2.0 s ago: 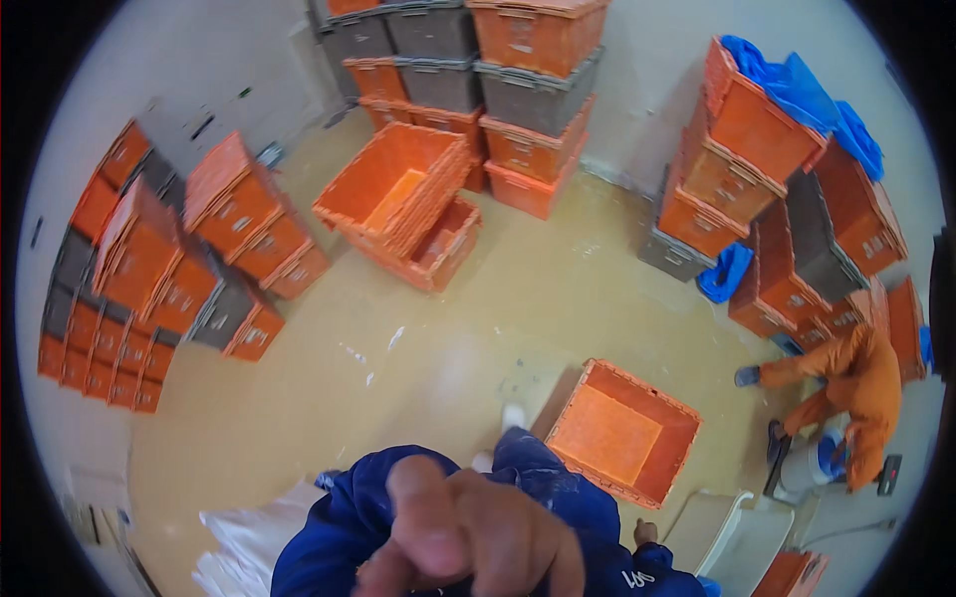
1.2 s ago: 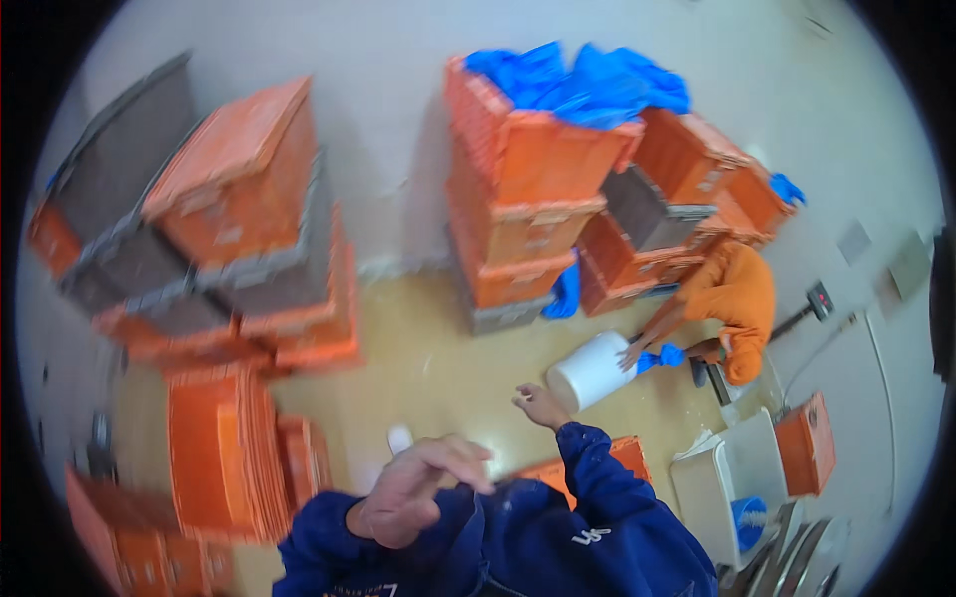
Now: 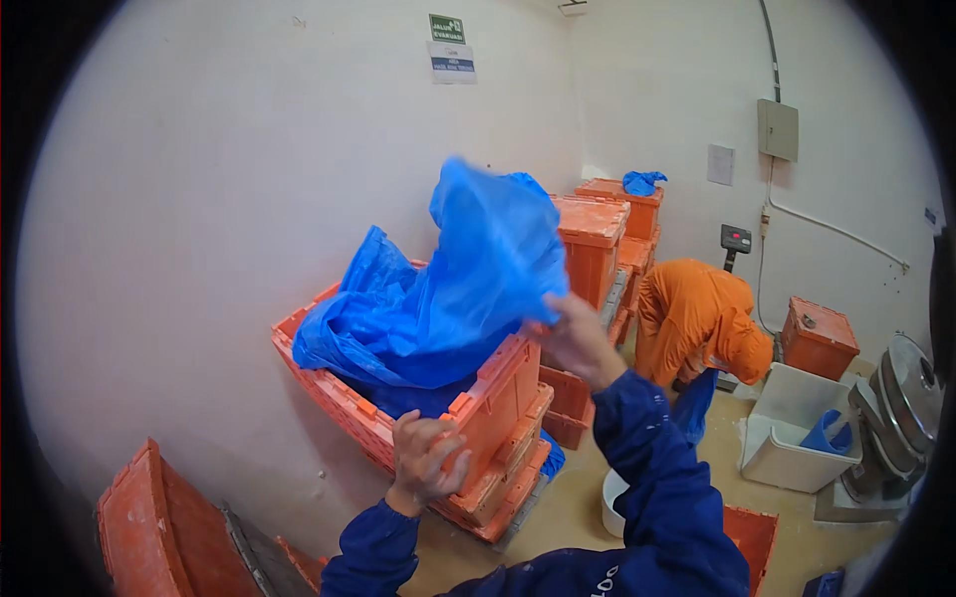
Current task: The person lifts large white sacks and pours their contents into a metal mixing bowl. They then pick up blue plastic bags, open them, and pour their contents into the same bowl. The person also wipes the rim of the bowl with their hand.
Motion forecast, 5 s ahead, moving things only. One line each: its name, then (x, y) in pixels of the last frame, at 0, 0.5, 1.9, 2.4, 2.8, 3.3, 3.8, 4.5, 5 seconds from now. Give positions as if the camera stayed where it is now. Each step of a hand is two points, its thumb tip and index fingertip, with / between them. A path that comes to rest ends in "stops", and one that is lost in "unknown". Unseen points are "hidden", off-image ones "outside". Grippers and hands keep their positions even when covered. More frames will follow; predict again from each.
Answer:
blue plastic bag: (463, 284) (578, 347) hidden outside outside hidden outside (663, 547) (580, 530)
left hand: (459, 450)/(454, 441) (472, 463)/(466, 441) outside outside outside outside outside (619, 507)/(622, 504) (535, 486)/(536, 486)
right hand: (547, 297)/(533, 290) (841, 458)/(844, 424) unknown

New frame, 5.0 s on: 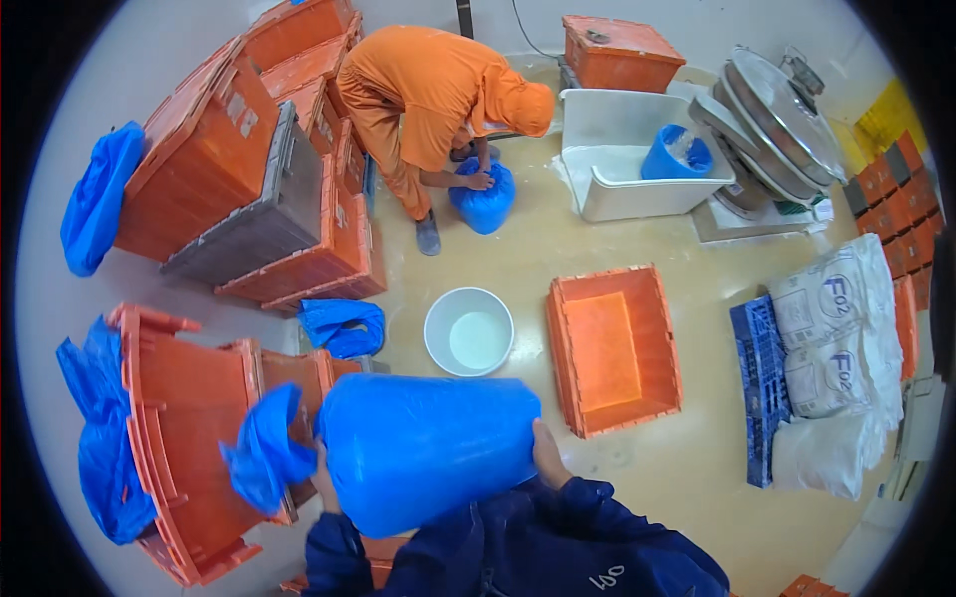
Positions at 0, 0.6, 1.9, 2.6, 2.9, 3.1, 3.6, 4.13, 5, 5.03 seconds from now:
blue plastic bag: (406, 448) (425, 348) (435, 462) (468, 450) (463, 473) (468, 458) (476, 464) (481, 444) (427, 277) (427, 277)
white plastic bucket: (469, 331) (469, 331) (469, 331) (469, 331) (469, 331) (469, 331) (476, 453) (486, 436) (430, 286) (430, 286)
left hand: (324, 442)/(331, 432) (408, 343)/(400, 335) (485, 490)/(489, 488) (434, 462)/(435, 460) (433, 490)/(427, 486) (429, 490)/(424, 483) (460, 495)/(453, 484) (449, 457)/(453, 454) (406, 513)/(407, 506) (401, 501)/(401, 494)
right hand: (534, 419)/(531, 416) (492, 338)/(498, 347) (458, 431)/(458, 424) (500, 434)/(497, 431) (542, 491)/(539, 471) (541, 447)/(541, 441) (546, 459)/(550, 453) (528, 443)/(527, 428) (580, 519)/(593, 508) (586, 527)/(599, 518)

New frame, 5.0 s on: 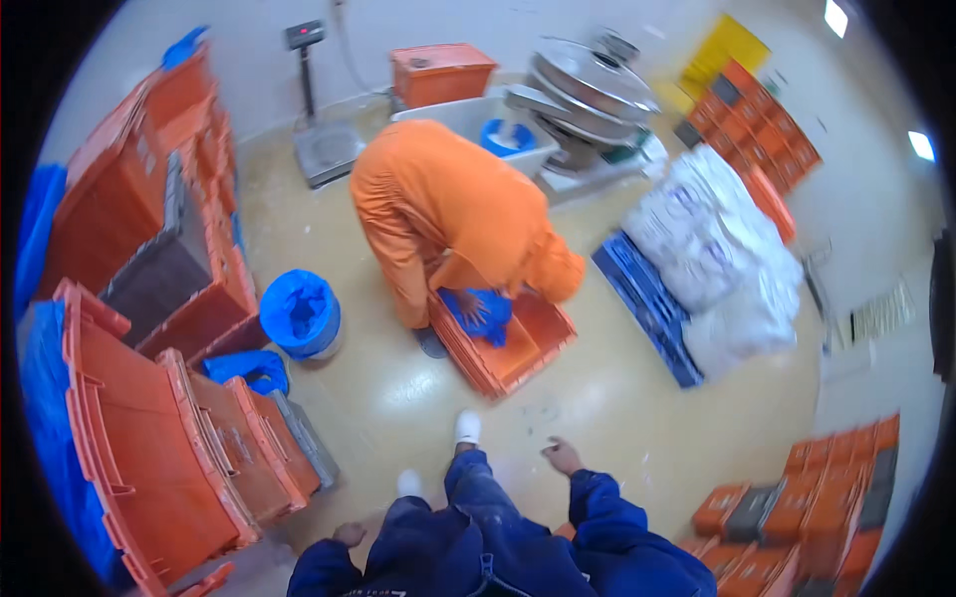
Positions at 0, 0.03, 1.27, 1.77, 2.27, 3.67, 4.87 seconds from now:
left hand: (374, 531)/(373, 525) (364, 520)/(361, 515) (565, 455)/(559, 446) (588, 382)/(582, 378) (612, 337)/(601, 334) (593, 223)/(584, 227) (557, 144)/(551, 148)

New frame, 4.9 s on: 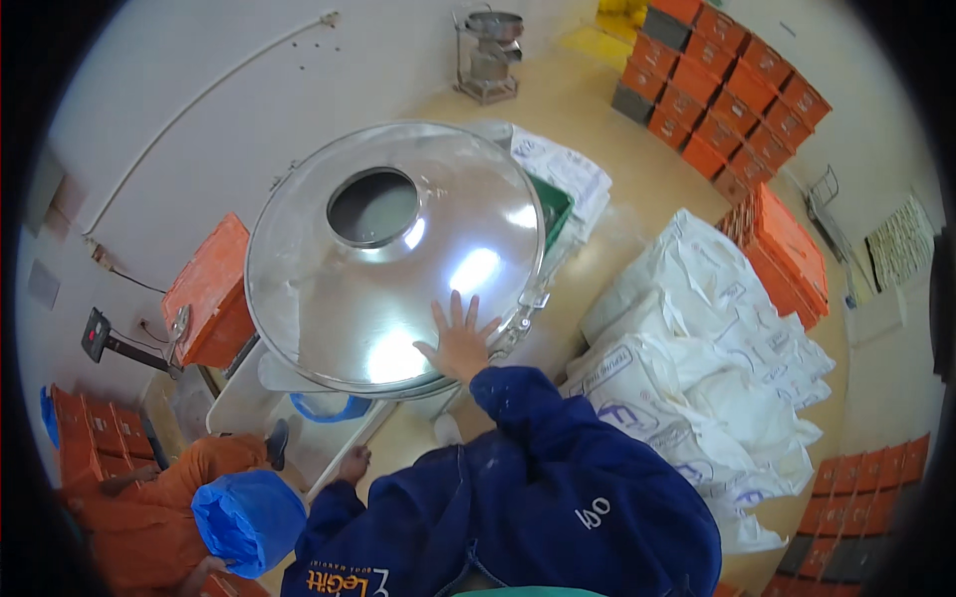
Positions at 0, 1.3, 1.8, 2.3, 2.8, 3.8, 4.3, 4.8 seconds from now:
left hand: (366, 450)/(365, 449) (439, 444)/(434, 450) (452, 435)/(441, 443) (352, 352)/(323, 385) (347, 205)/(315, 197) (281, 226)/(263, 244) (445, 149)/(423, 133) (538, 209)/(518, 193)
right hand: (419, 345)/(440, 302) (488, 194)/(494, 164) (472, 181)/(470, 150) (469, 176)/(464, 146) (464, 166)/(459, 138) (453, 156)/(448, 131) (441, 149)/(436, 127) (439, 159)/(437, 136)

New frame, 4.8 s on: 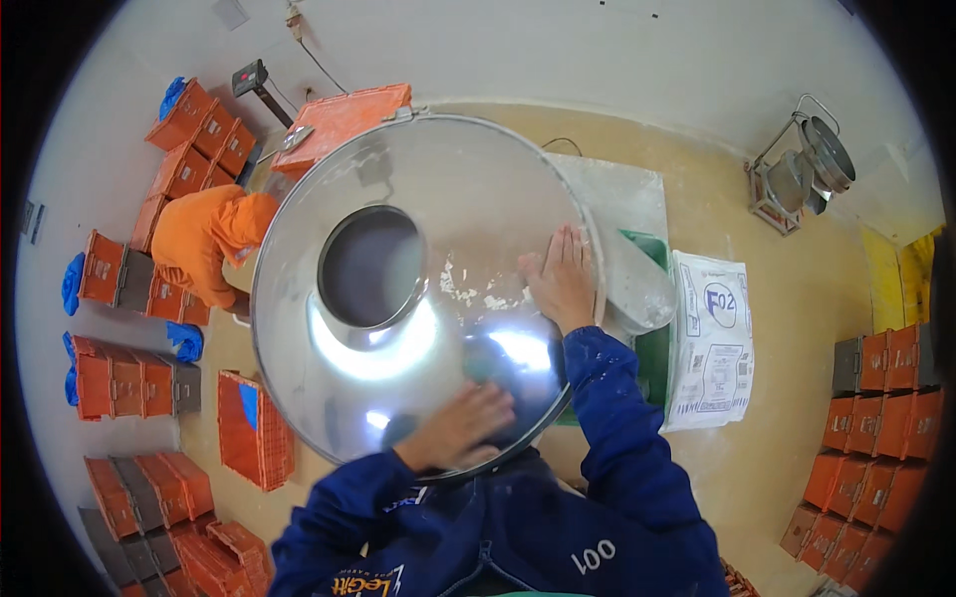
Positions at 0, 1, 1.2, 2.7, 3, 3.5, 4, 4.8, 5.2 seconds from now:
left hand: (495, 451)/(510, 413) (369, 419)/(325, 404) (359, 420)/(317, 404) (343, 374)/(316, 345) (319, 370)/(285, 353) (329, 287)/(319, 272) (300, 267)/(322, 243) (329, 271)/(335, 243) (361, 356)/(351, 318)
right hand: (521, 263)/(561, 228) (537, 284)/(573, 247) (497, 242)/(523, 207) (339, 348)/(314, 316) (338, 359)/(320, 314) (669, 454)/(699, 450) (606, 485)/(635, 474) (596, 497)/(616, 490) (588, 451)/(598, 446)

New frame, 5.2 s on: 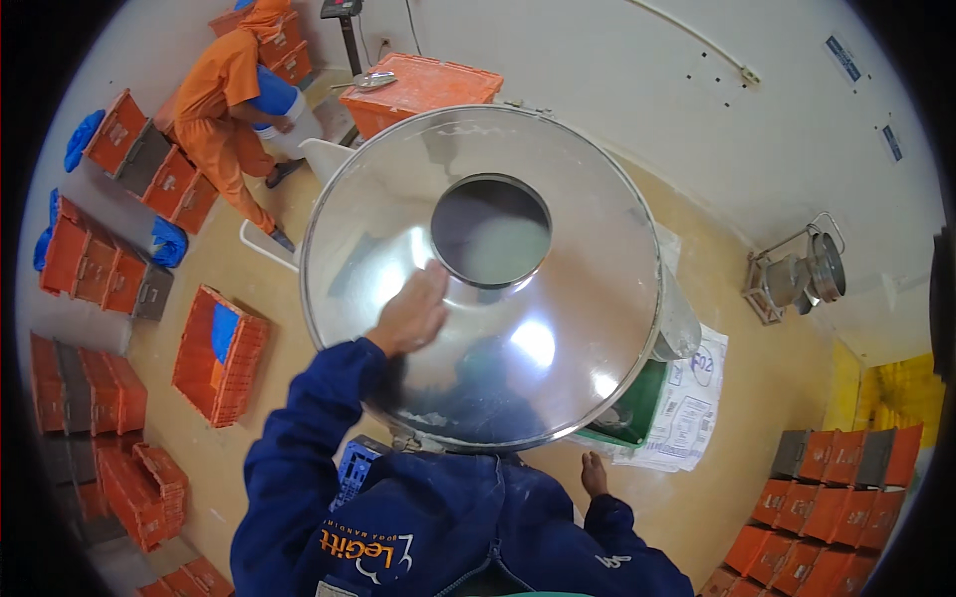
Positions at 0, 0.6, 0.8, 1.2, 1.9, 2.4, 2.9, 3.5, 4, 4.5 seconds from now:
left hand: (441, 310)/(442, 269) (380, 267)/(359, 245) (422, 230)/(416, 215) (425, 208)/(446, 187) (255, 344)/(242, 324) (315, 540)/(315, 541) (268, 486)/(273, 485) (244, 513)/(247, 513) (190, 519)/(193, 519) (128, 465)/(133, 467)
right hand: (586, 455)/(590, 453) (596, 475)/(600, 475) (595, 481)/(596, 482) (643, 439)/(651, 430) (440, 261)/(464, 267) (387, 246)/(407, 222) (228, 268)/(235, 247) (148, 441)/(148, 437) (167, 395)/(173, 383) (72, 394)/(66, 385)

